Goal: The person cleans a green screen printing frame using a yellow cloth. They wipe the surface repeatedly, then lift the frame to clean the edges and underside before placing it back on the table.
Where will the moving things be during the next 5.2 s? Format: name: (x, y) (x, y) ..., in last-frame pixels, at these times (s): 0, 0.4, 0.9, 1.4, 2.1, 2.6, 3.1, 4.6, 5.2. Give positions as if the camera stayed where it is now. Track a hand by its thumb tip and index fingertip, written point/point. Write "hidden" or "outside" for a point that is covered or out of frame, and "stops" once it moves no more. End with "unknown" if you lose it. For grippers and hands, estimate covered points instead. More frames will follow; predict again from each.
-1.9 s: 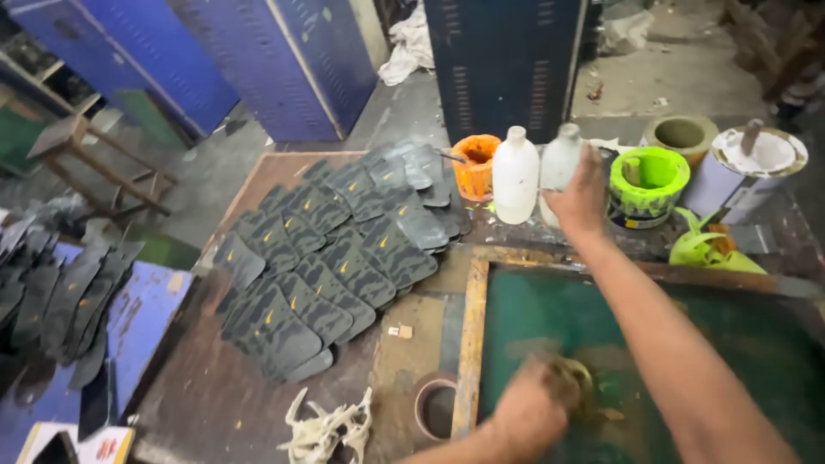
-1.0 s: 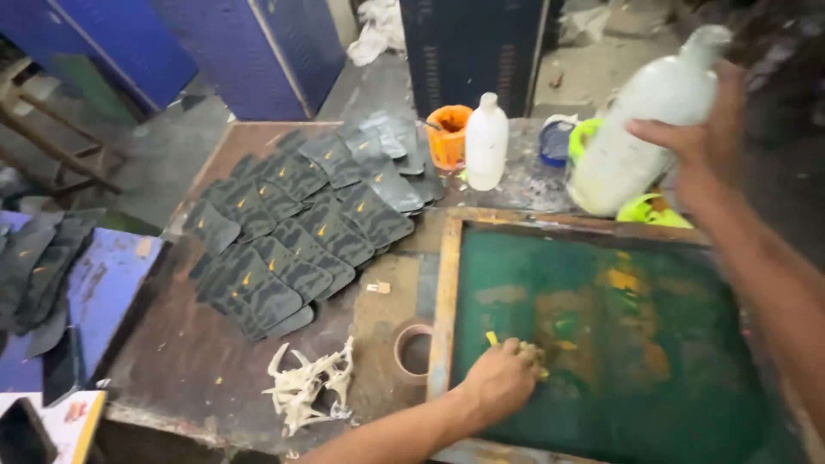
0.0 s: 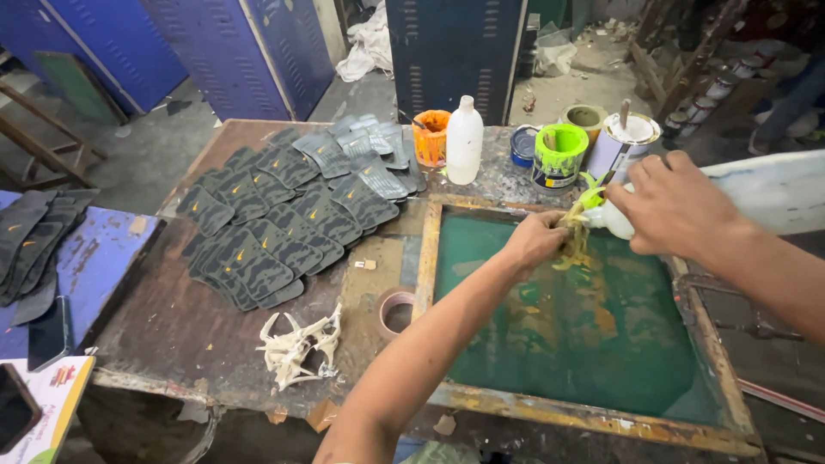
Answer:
yellow cloth rag: (574, 240) (574, 243) (570, 246) (568, 321) (532, 232) (501, 228) (512, 233) (647, 245) (609, 257)
smudged translucent plastic bottle: (735, 200) (727, 190) (719, 219) (655, 231) (527, 148) (509, 149) (510, 143) (519, 146) (519, 146)
left hand: (573, 231)/(582, 221) (570, 233)/(583, 224) (567, 240)/(581, 229) (569, 353)/(574, 337) (536, 266)/(533, 264) (498, 254)/(494, 253) (516, 257)/(517, 251) (650, 277)/(651, 254) (603, 300)/(603, 297)
right hand: (643, 237)/(622, 190) (634, 241)/(611, 191) (636, 245)/(623, 206) (627, 236)/(641, 190) (515, 153)/(543, 116) (501, 155)/(530, 124) (502, 147)/(537, 118) (691, 272)/(702, 264) (689, 272)/(699, 265)

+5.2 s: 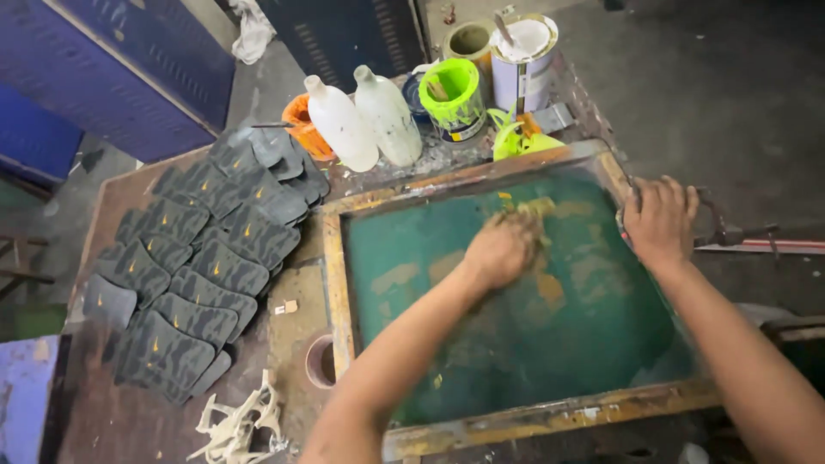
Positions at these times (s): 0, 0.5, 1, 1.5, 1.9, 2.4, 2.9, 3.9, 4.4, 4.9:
yellow cloth rag: (535, 213) (579, 202) (597, 209) (597, 353) (665, 337) (638, 317) (628, 293) (609, 249) (547, 207) (439, 228)
left hand: (539, 267)/(542, 259) (599, 246)/(600, 219) (598, 241)/(606, 225) (572, 387)/(592, 387) (646, 354)/(643, 350) (640, 318)/(639, 317) (653, 328)/(645, 324) (606, 269)/(604, 259) (561, 214)/(558, 204) (476, 218)/(468, 208)

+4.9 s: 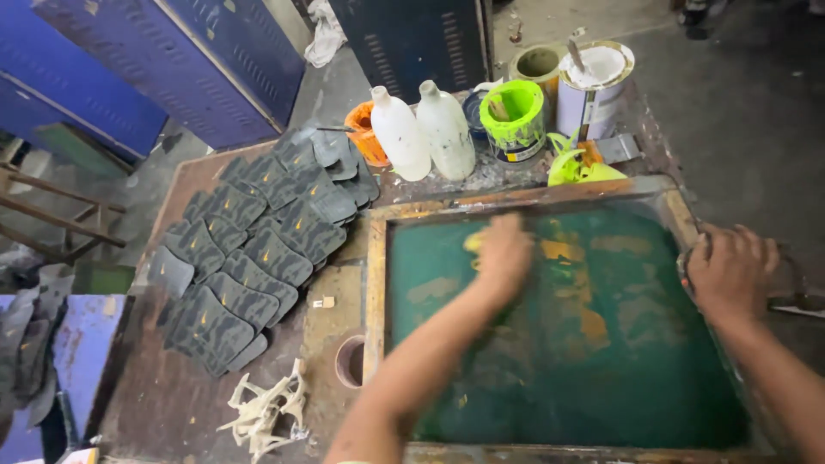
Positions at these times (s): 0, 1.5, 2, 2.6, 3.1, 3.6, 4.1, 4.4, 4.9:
yellow cloth rag: (483, 241) (572, 228) (566, 225) (585, 256) (655, 301) (584, 318) (608, 327) (551, 332) (618, 366)
left hand: (523, 236)/(516, 224) (591, 269)/(591, 255) (597, 296)/(601, 261) (611, 312)/(614, 288) (647, 319)/(661, 305) (581, 354)/(582, 310) (599, 383)/(619, 347) (553, 374)/(557, 320) (606, 408)/(615, 381)

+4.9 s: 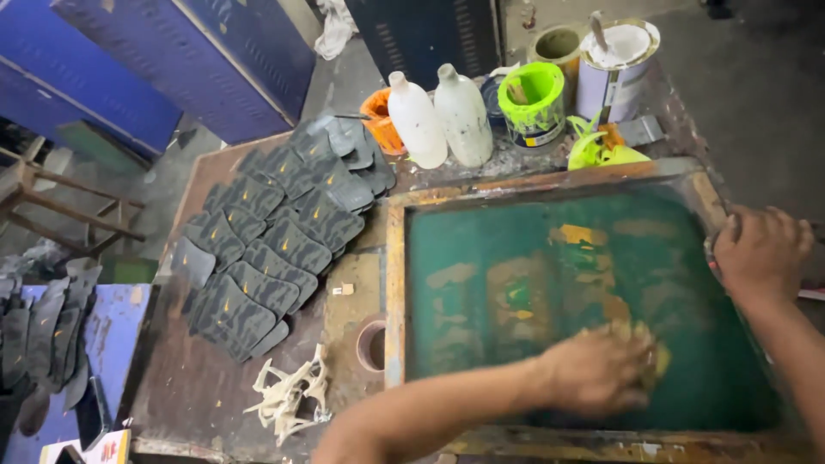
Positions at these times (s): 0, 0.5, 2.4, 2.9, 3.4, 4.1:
yellow cloth rag: (644, 351) (502, 255) (475, 279) (513, 287) (526, 257) (625, 350)
left hand: (632, 393)/(642, 366) (496, 257)/(503, 241) (472, 277)/(475, 265) (499, 282)/(502, 276) (518, 272)/(520, 265) (606, 365)/(631, 350)

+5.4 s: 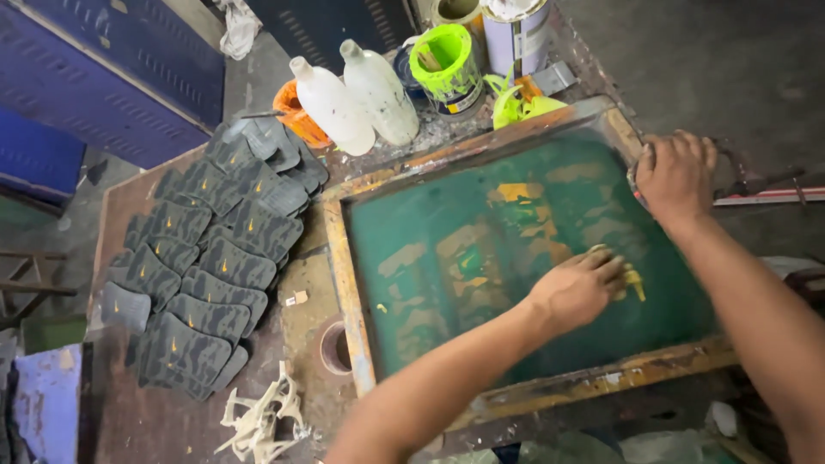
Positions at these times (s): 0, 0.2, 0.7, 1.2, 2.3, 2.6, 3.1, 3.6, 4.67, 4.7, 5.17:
yellow cloth rag: (623, 275) (547, 326) (592, 287) (553, 314) (449, 218) (449, 218) (449, 218) (441, 207) (447, 203) stops
left hand: (609, 297)/(622, 280) (533, 352)/(548, 330) (569, 315)/(582, 296) (528, 327)/(546, 312) (507, 280)/(498, 272) (501, 264)/(498, 259) (497, 286)/(504, 280) (481, 224)/(484, 224) (498, 263)/(499, 262) (501, 267)/(502, 267) (498, 250)/(499, 248)

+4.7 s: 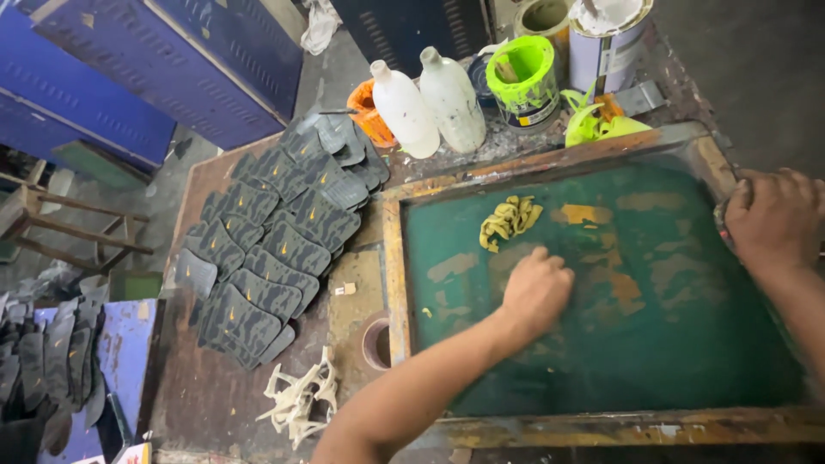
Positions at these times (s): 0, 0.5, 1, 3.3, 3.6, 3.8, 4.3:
left hand: (557, 286)/(558, 287) (556, 268)/(557, 266) (527, 274)/(527, 274) (483, 296)/(484, 298) (520, 255)/(516, 259) (572, 274)/(570, 273) (625, 309)/(621, 306)

